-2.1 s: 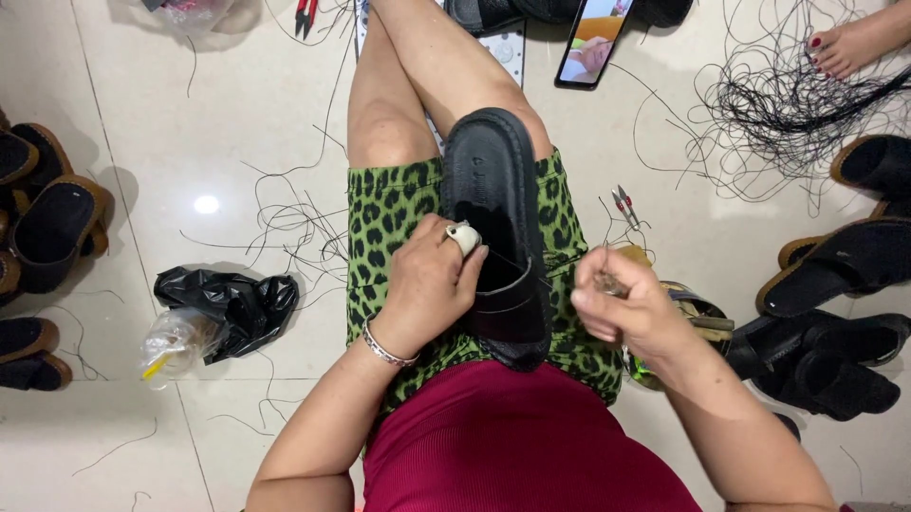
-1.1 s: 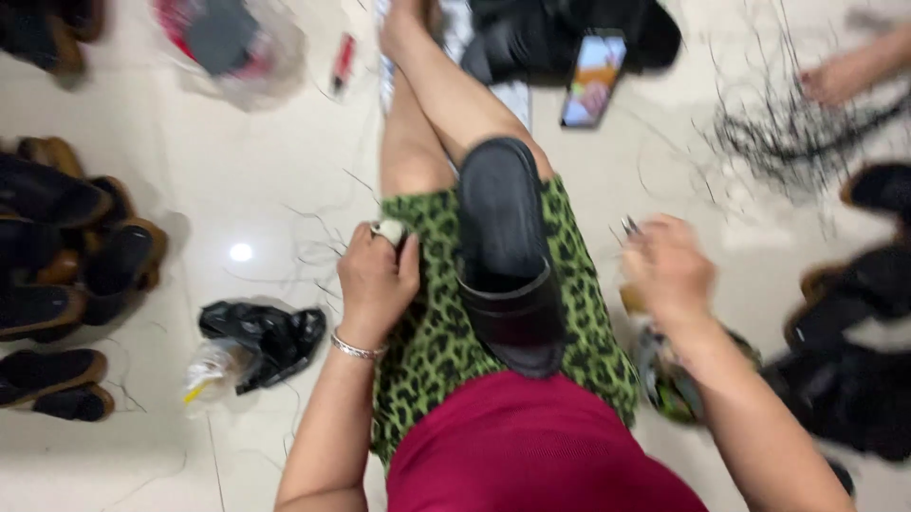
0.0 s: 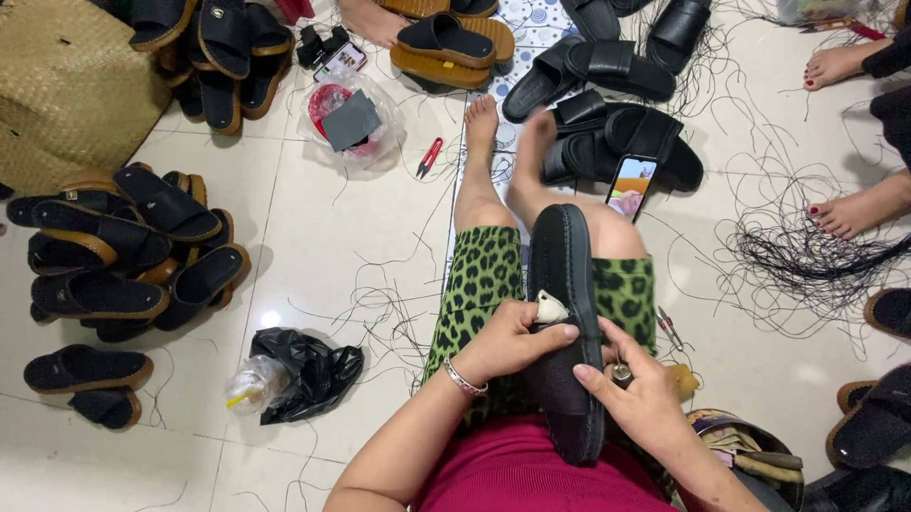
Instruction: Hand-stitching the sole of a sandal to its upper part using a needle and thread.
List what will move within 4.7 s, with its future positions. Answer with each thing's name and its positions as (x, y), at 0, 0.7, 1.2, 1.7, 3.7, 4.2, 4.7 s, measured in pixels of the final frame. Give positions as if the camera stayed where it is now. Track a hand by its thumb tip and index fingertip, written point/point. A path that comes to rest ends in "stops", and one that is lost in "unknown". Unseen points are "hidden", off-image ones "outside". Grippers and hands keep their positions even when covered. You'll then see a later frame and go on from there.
black slide sandal: (567, 330) (579, 348) (572, 330) stops
stitching awl: (621, 370) (627, 393) (674, 395) hidden (634, 338) (637, 333) (640, 342)
black stitching thread: hidden hidden (615, 368) (607, 354) (618, 333) (619, 328) (621, 338)
left hand: (566, 335)/(564, 340) (580, 354)/(561, 353) (504, 356)/(503, 351) (494, 292)/(491, 315) unknown
right hand: (584, 376)/(599, 324) (596, 394)/(617, 341) (645, 396)/(638, 393) (628, 372)/(628, 415) (640, 332)/(619, 329) (644, 323)/(622, 321) (647, 334)/(625, 330)

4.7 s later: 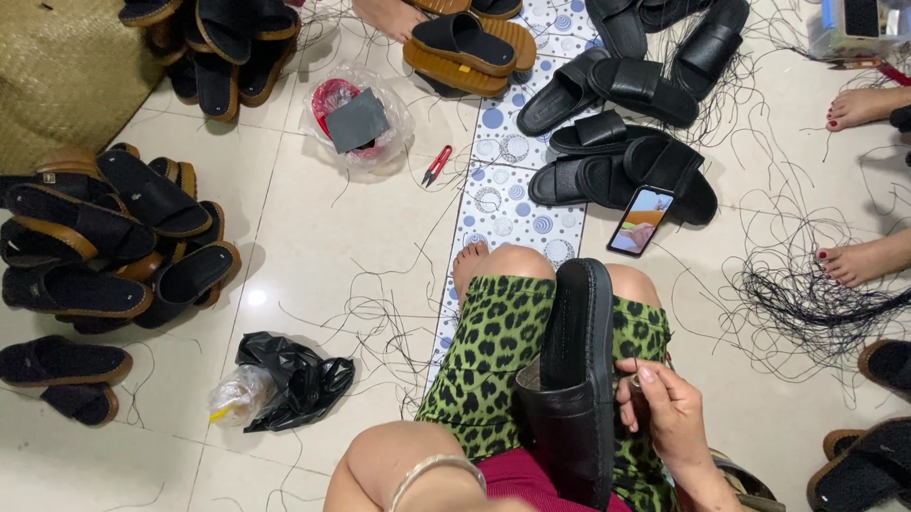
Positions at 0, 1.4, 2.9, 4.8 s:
black stitching thread: (616, 374) (603, 365) (595, 366) hidden

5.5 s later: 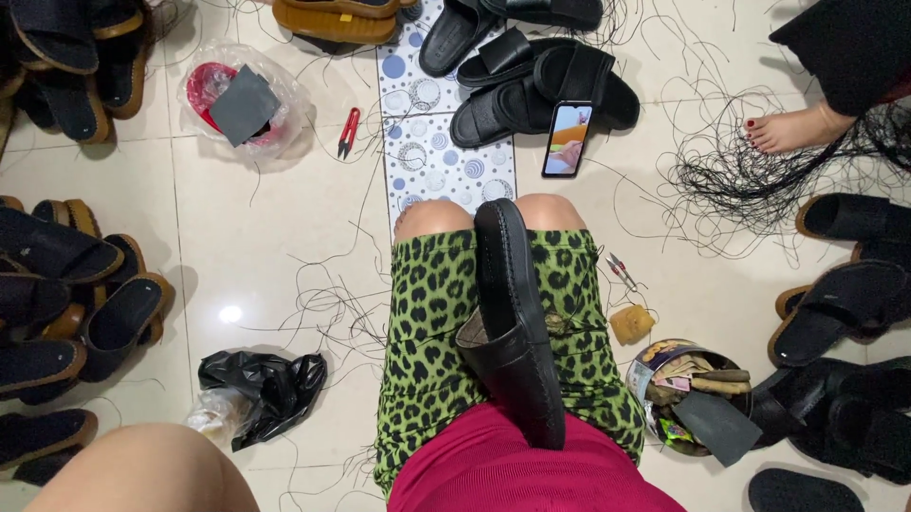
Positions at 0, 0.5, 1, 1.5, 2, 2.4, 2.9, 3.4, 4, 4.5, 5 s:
black slide sandal: (514, 324) (514, 324) (513, 320) (515, 310) (512, 301) (517, 306) (525, 309) (529, 317) stops
stitching awl: hidden hidden (564, 349) (556, 345) (553, 336) (542, 340) (558, 338) (692, 361) (618, 308) (636, 333) (629, 354)
black stitching thread: hidden hidden hidden hidden hidden hidden (499, 317) hidden hidden hidden (573, 335)

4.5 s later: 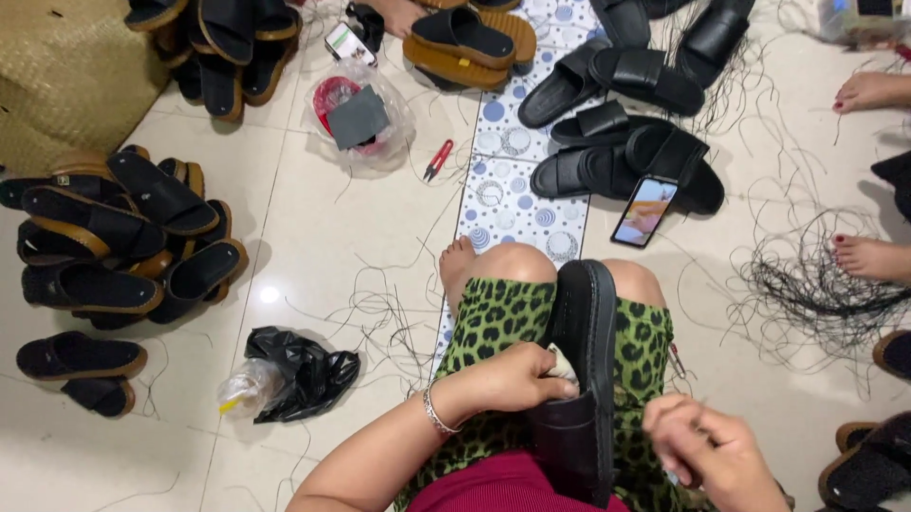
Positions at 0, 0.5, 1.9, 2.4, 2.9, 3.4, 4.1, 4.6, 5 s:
black slide sandal: (578, 381) (581, 382) (601, 377) (598, 358) (598, 358) (598, 358) (582, 368) (579, 358) (581, 358)
stitching awl: (697, 434) (683, 452) hidden hidden (679, 444) (653, 437) (616, 426) (588, 407) (602, 413)
black stitching thread: hidden (625, 414) hidden hidden hidden hidden (564, 400) (568, 389) (560, 388)
left hand: (566, 397)/(552, 399) (567, 400)/(562, 395) (581, 415)/(535, 412) (496, 368)/(511, 359) (512, 387)/(500, 385) (503, 317)/(514, 357) (546, 439)/(556, 428) (567, 478)/(589, 435) (544, 407)/(541, 406)
right hand: (670, 432)/(659, 445) (653, 456)/(648, 453) (643, 474)/(629, 466) (877, 432)/(857, 435) (646, 433)/(644, 382) (663, 413)/(639, 461) (650, 456)/(617, 415) (622, 431)/(613, 410) (608, 425)/(615, 407)

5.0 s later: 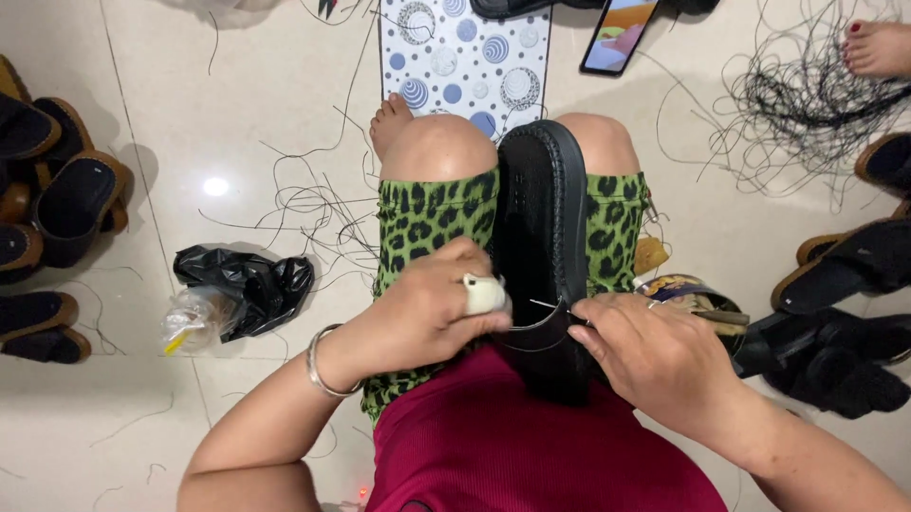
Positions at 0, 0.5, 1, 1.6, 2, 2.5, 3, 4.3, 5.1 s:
black slide sandal: (542, 259) (536, 260) (544, 276) (547, 277) (546, 283) (538, 287) (541, 296) (538, 260) (530, 254)
stitching awl: (572, 313) (622, 312) (687, 321) (673, 346) (620, 353) (613, 343) (608, 335) (584, 312) (569, 313)
black stitching thread: (518, 302) (583, 312) (607, 310) (601, 336) (595, 332) hidden hidden hidden hidden
left hand: (501, 328)/(497, 328) (519, 316)/(531, 308) (529, 320)/(530, 309) (539, 316)/(526, 314) (532, 319)/(522, 322) (373, 218)/(369, 217) (480, 362)/(473, 362) (516, 344)/(492, 372) (508, 462)/(510, 403)
right hand: (580, 323)/(588, 305) (694, 349)/(645, 298) (649, 325)/(641, 320) (622, 364)/(633, 367) (627, 345)/(608, 332) (906, 255)/(893, 252) (590, 342)/(577, 309) (619, 334)/(576, 308) (596, 322)/(572, 304)

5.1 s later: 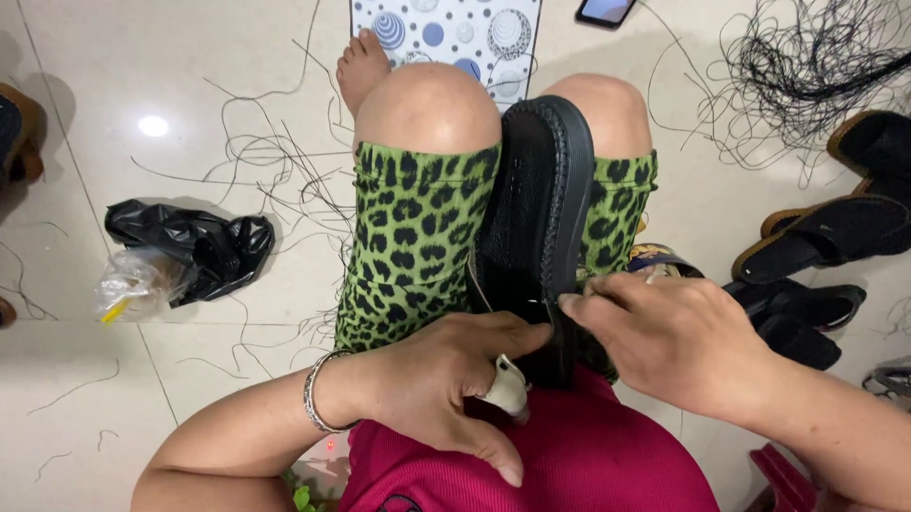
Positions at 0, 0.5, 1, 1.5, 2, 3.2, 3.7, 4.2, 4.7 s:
black slide sandal: (531, 239) (536, 235) (545, 237) (519, 255) (511, 248) (523, 238) (541, 259) (545, 249) (554, 249)
stitching awl: (569, 303) (580, 294) (575, 298) (548, 301) (653, 325) (566, 302) (569, 308) (573, 314) (651, 261)
black stitching thread: hidden hidden (530, 293) (561, 287) (586, 283) hidden hidden (567, 296) (586, 283)
left hand: (508, 481)/(508, 411) (496, 368)/(489, 361) (503, 345)/(519, 317) (485, 305)/(504, 282) (485, 285)/(501, 266) (498, 269)/(490, 267) (513, 289)/(496, 296) (538, 290)/(508, 303) (530, 278)/(493, 310)
right hand: (598, 313)/(574, 294) (592, 307)/(585, 280) (579, 307)/(583, 284) (564, 312)/(564, 287) (657, 341)/(631, 283) (583, 299)/(584, 274) (578, 302)/(574, 293) (582, 300)/(576, 298) (643, 220)/(642, 225)

